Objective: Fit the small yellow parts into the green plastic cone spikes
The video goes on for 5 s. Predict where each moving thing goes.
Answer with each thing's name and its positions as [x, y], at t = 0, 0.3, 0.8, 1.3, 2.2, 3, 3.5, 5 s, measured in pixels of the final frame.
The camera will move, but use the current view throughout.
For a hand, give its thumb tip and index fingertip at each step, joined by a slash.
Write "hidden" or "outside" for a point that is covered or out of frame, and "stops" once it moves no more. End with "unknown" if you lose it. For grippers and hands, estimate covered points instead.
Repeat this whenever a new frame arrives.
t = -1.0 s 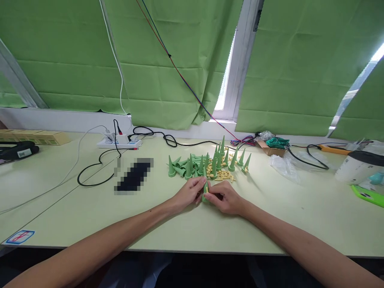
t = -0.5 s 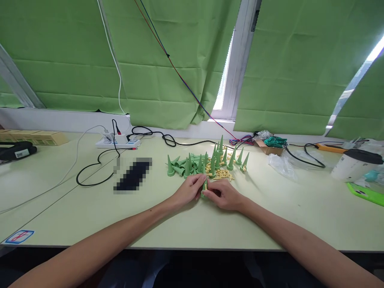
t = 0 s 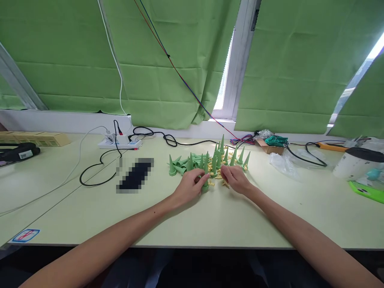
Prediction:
green plastic cone spike: [205, 185] [205, 184] [205, 182] [205, 175] hidden [205, 179] [206, 179] [200, 180]
left hand: [210, 174]/[202, 185] [209, 176]/[202, 184] [208, 173]/[202, 174] [216, 193]/[203, 202] [205, 177]/[205, 173] [212, 185]/[207, 183] [213, 186]/[210, 186] [216, 183]/[216, 185]
right hand: [222, 166]/[227, 181] [220, 166]/[227, 175] [225, 169]/[226, 173] [229, 169]/[228, 173] [227, 172]/[227, 175] [221, 167]/[220, 170] [218, 167]/[215, 170] [217, 168]/[217, 172]

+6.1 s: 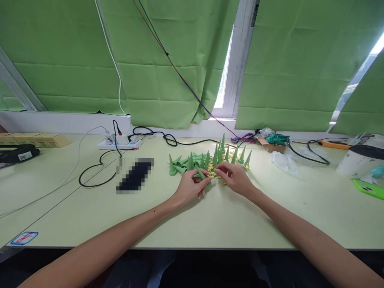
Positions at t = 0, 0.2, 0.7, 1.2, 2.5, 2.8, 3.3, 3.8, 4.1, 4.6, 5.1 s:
small yellow plastic part: [215, 171] [214, 173] [212, 175] stops
right hand: [216, 170]/[217, 174] [215, 172]/[216, 176] [214, 173]/[213, 176] [214, 175]/[212, 178] [212, 175]/[214, 183] [213, 176]/[212, 181] [212, 174]/[222, 184] [213, 177]/[215, 183] [212, 175]/[222, 186] [214, 176]/[212, 178] [213, 174]/[222, 183]

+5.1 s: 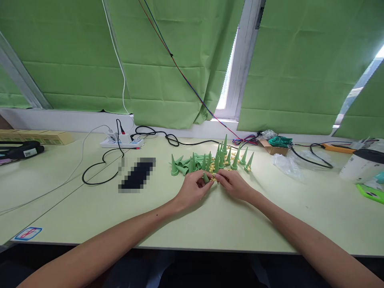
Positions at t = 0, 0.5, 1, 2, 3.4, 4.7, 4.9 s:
right hand: [215, 175]/[224, 184] [215, 176]/[218, 182] [215, 175]/[217, 181] [216, 175]/[215, 177] [217, 174]/[221, 184] [216, 176]/[216, 178] [216, 175]/[217, 180]

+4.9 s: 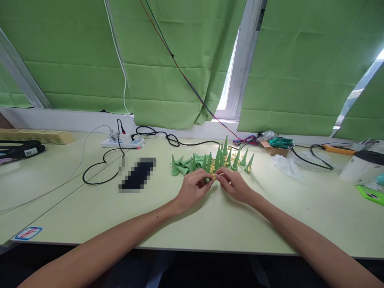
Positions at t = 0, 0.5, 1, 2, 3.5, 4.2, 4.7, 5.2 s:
right hand: [216, 176]/[218, 181] [216, 174]/[219, 182] [216, 175]/[223, 185] [217, 177]/[216, 180] [216, 176]/[225, 186] [217, 176]/[223, 185] [217, 175]/[218, 182] [216, 175]/[225, 186]

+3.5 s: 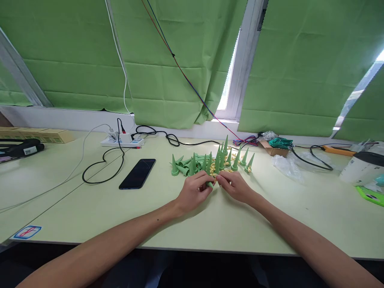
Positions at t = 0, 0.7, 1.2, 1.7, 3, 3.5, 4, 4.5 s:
right hand: [217, 176]/[225, 186] [217, 176]/[224, 185] [217, 175]/[219, 182] [216, 175]/[226, 186] [216, 176]/[218, 182] [216, 176]/[225, 186] [216, 177]/[216, 181] [216, 176]/[224, 186]

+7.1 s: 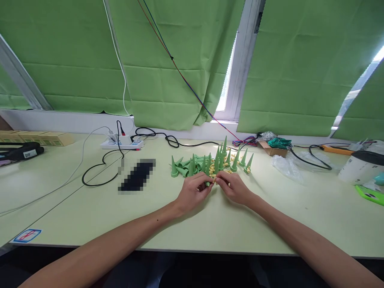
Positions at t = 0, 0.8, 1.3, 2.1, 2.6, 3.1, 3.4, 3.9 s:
left hand: [212, 184]/[216, 184] [214, 181]/[212, 181] [214, 183]/[213, 185] [214, 184]/[213, 186] [213, 184]/[213, 185] [213, 189]/[215, 180] [212, 192]/[215, 184] [212, 184]/[212, 177]
right hand: [216, 179]/[221, 186] [215, 178]/[218, 184] [216, 178]/[226, 186] [215, 177]/[225, 188] [214, 176]/[226, 186] [212, 182]/[213, 182] [212, 185]/[215, 189] [226, 167]/[231, 172]

